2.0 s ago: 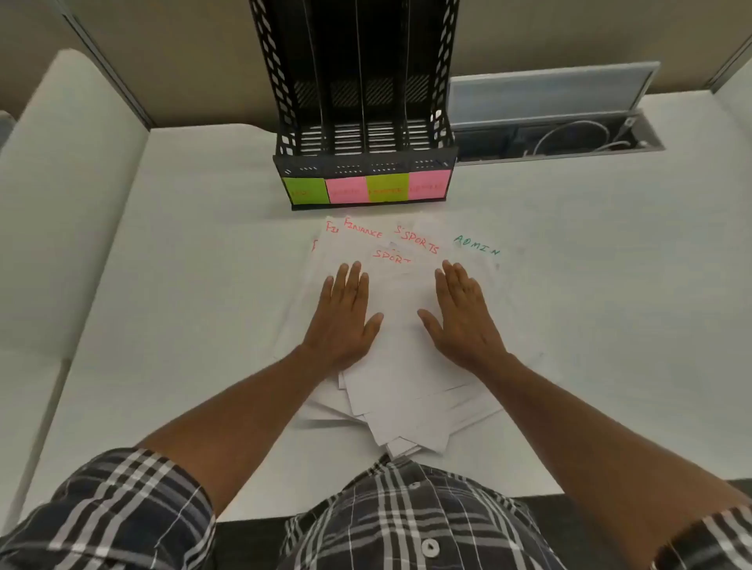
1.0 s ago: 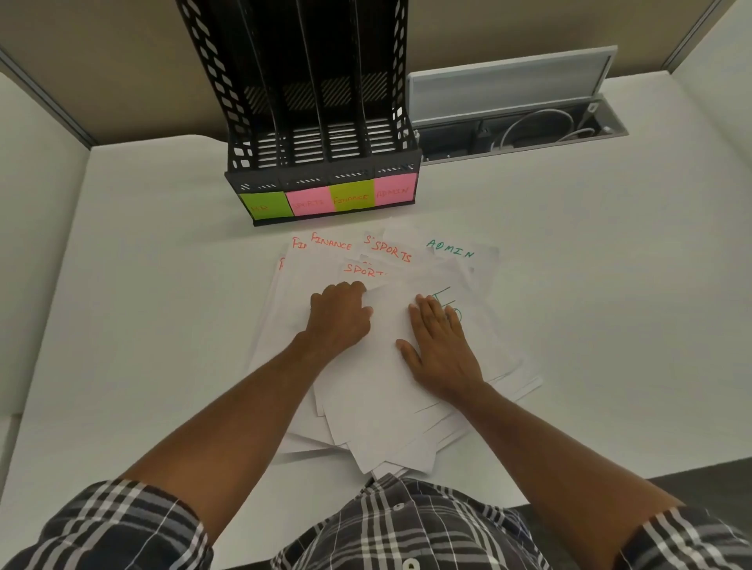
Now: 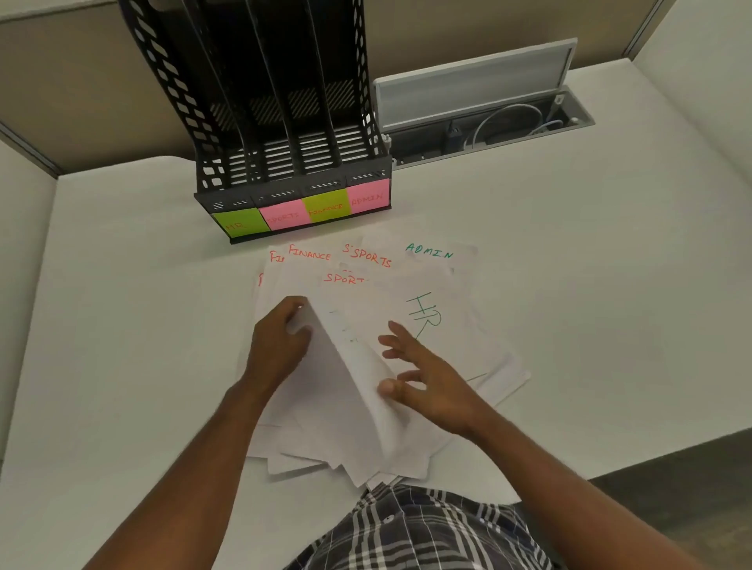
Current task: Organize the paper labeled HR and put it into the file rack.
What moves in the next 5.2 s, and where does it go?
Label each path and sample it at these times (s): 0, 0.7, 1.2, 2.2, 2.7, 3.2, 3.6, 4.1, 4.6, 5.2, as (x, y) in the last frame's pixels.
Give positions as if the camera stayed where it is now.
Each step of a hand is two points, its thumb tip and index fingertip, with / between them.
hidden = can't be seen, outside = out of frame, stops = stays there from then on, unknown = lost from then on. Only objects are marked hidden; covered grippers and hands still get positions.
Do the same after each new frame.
white paper sheets labeled HR: (341, 378) (366, 381) (367, 380) (346, 398) (346, 399) (351, 397) (350, 396) (348, 388) (338, 374) (365, 351)
white paper sheets labeled SPORTS: (358, 274) (358, 274) (358, 274) (358, 274) (356, 296) (344, 291) (350, 292) (300, 477) stops
left hand: (311, 322)/(313, 307) (318, 317)/(332, 311) (331, 328)/(333, 323) (303, 334)/(310, 330) (313, 330)/(317, 323) (311, 334)/(313, 322) (309, 333)/(312, 325) (304, 329)/(310, 319) (289, 324)/(294, 320) (309, 315)/(317, 310)
right hand: (376, 382)/(388, 323) (443, 319)/(457, 306) (413, 309)/(414, 310) (432, 346)/(461, 320) (403, 320)/(395, 314) (454, 326)/(475, 299) (467, 308)/(460, 304) (501, 230)/(488, 223) (541, 51)/(519, 52) (359, 218)/(352, 216)

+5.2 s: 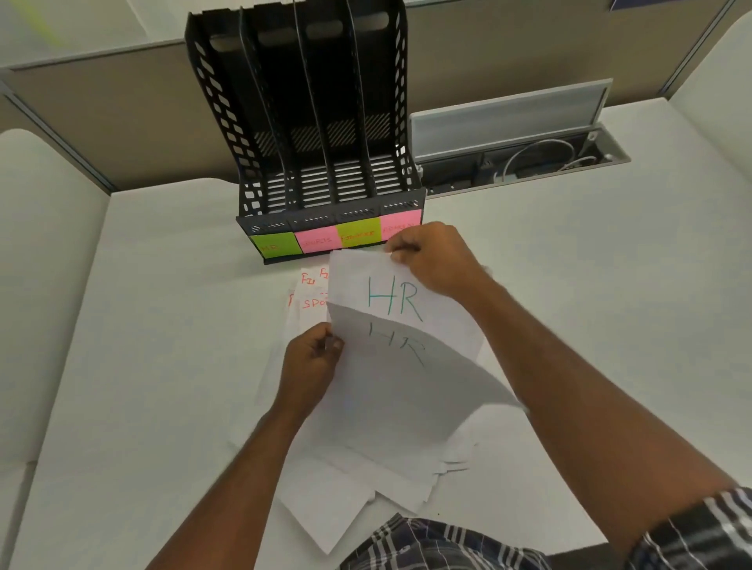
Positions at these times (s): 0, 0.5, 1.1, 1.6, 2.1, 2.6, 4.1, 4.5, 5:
white paper sheets labeled HR: (394, 382) (389, 364) (395, 361) (395, 359) (396, 351) (399, 375) (401, 343) (403, 348) (397, 340)
left hand: (338, 340)/(347, 336) (329, 359)/(332, 355) (329, 355)/(331, 354) (320, 339)/(323, 337) (310, 337)/(317, 336) (313, 338)/(320, 334) (297, 336)/(297, 359) (312, 331)/(305, 330) (297, 329)/(300, 335)
right hand: (394, 249)/(387, 246) (440, 319)/(431, 322) (451, 321)/(455, 325) (449, 319)/(453, 318) (467, 311)/(471, 309) (447, 327)/(443, 314) (491, 309)/(490, 300) (466, 313)/(462, 301) (471, 301)/(468, 303)

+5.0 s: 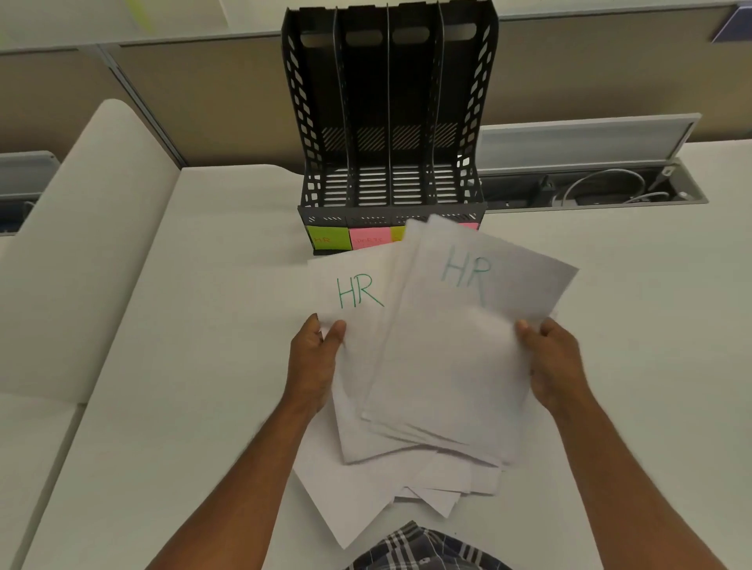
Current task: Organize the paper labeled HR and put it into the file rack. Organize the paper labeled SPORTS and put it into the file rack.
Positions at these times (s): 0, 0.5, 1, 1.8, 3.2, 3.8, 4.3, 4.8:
white paper sheets labeled HR: (437, 350) (418, 366) (411, 312) (397, 307) (284, 87) (314, 115) (316, 141) (316, 141)
white paper sheets labeled SPORTS: (347, 491) (347, 491) (347, 491) (347, 491) (347, 491) (347, 491) (347, 491) (379, 416)
left hand: (341, 323)/(342, 329) (356, 324)/(359, 316) (355, 321)/(349, 276) (360, 340)/(355, 307) unknown
right hand: (518, 324)/(515, 325) (469, 328)/(465, 323) (461, 299)/(462, 278) (438, 312)/(438, 297) (313, 184)/(321, 165) (317, 188)/(321, 185) (404, 239)/(409, 222) (446, 404)/(480, 377)

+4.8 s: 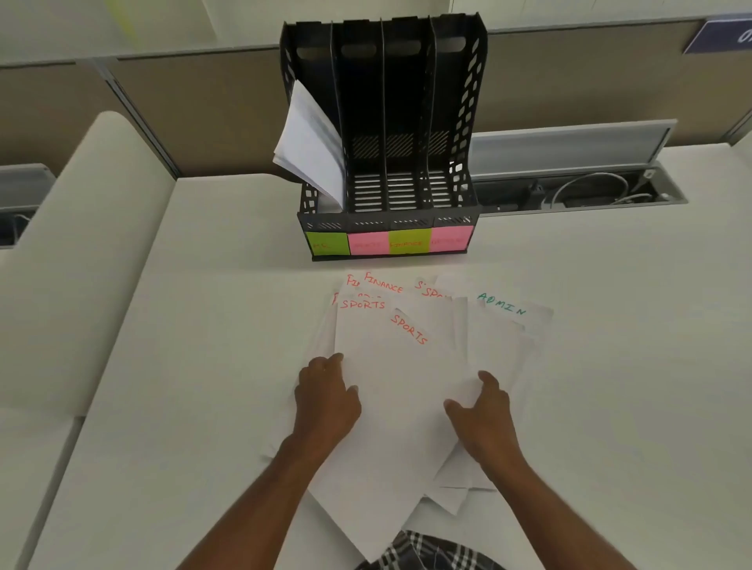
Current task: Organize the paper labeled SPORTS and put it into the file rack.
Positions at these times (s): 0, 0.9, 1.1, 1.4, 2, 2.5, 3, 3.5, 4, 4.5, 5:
white paper sheets labeled SPORTS: (390, 411) (414, 401) (417, 400) (412, 407) (403, 398) (395, 416) (401, 420) (407, 416) (399, 423) (398, 423) (406, 405)
left hand: (354, 382)/(336, 355) (348, 346)/(354, 330) (352, 356)/(358, 325) (356, 350)/(361, 321) (336, 356)/(347, 359) (337, 348)/(347, 345) (341, 353)/(352, 350) (352, 345)/(361, 349) (337, 354)/(346, 349) (344, 348)/(356, 345) (348, 335)/(358, 328)
right hand: (449, 402)/(481, 375) (479, 331)/(471, 326) (478, 335)/(469, 331) (478, 350)/(461, 333) (460, 334)/(472, 318) (496, 364)/(479, 332) (514, 343)/(534, 323) (501, 335)/(497, 323) (498, 322)/(498, 319) (485, 340)/(510, 321) (472, 332)/(468, 325)

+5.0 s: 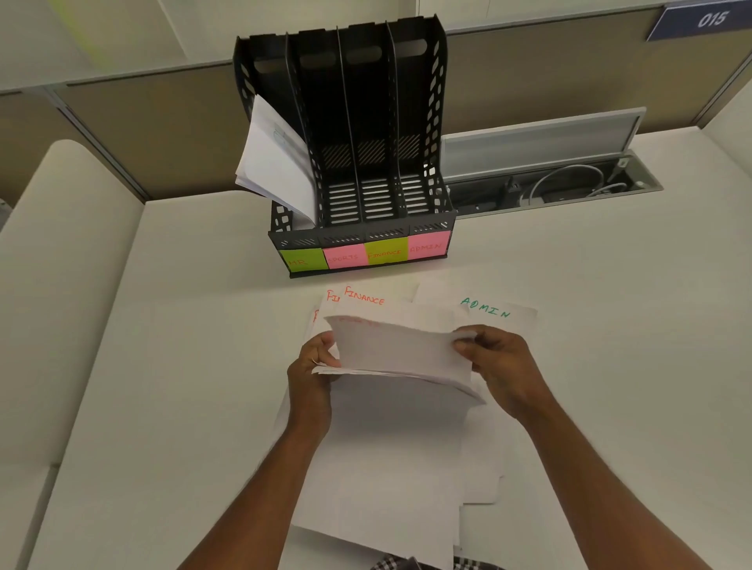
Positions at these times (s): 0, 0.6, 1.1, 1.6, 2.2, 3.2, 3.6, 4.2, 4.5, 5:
white paper sheets labeled SPORTS: (390, 429) (389, 379) (373, 359) (371, 323) (374, 315) (389, 363) stops
left hand: (330, 355)/(339, 347) (319, 327)/(298, 303) (321, 341)/(304, 313) (309, 329)/(307, 312) (323, 331)/(324, 328) (318, 343)/(329, 343) (322, 334)/(324, 340) (306, 327)/(318, 318) (314, 331)/(325, 322) (310, 332)/(323, 322)
right hand: (455, 343)/(450, 336) (435, 349)/(430, 341) (418, 335)/(416, 323) (419, 312)/(412, 292) (416, 319)/(417, 331) (438, 335)/(438, 329) stops

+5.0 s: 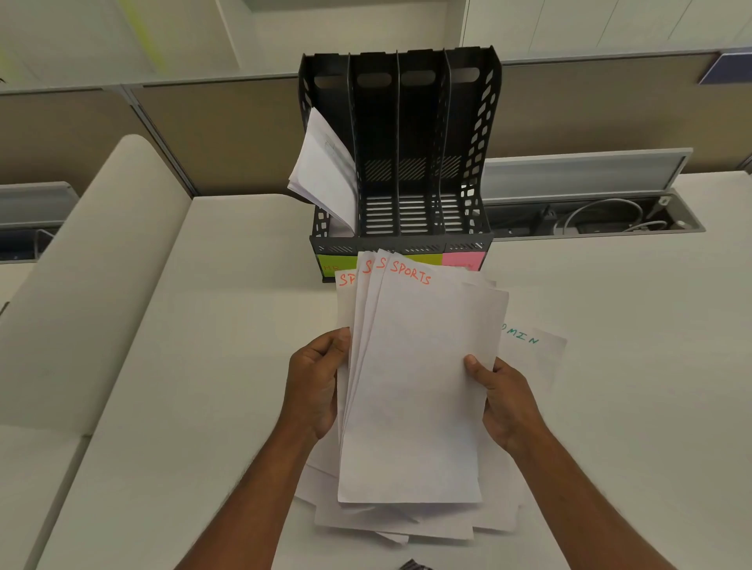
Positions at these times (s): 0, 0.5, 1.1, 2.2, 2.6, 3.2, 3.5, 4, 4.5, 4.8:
white paper sheets labeled SPORTS: (416, 376) (415, 378) (422, 370) (422, 377) (422, 376) (420, 381) (413, 389) (402, 334) (403, 334) (391, 337)
left hand: (345, 336)/(358, 327) (346, 332)/(353, 338) (352, 336)/(357, 322) (344, 340)/(355, 328) (347, 333)/(351, 332) (345, 343)/(355, 343) (357, 349)/(357, 330) (333, 326)/(333, 295) (358, 343)/(335, 308) (359, 359)/(333, 324)
right hand: (467, 357)/(462, 352) (471, 361)/(465, 354) (482, 357)/(476, 349) (486, 359)/(478, 354) (494, 354)/(483, 348) (465, 344)/(466, 336) (450, 347)/(454, 334) (451, 318)/(448, 317) (433, 325)/(443, 307) (419, 333)/(426, 318)

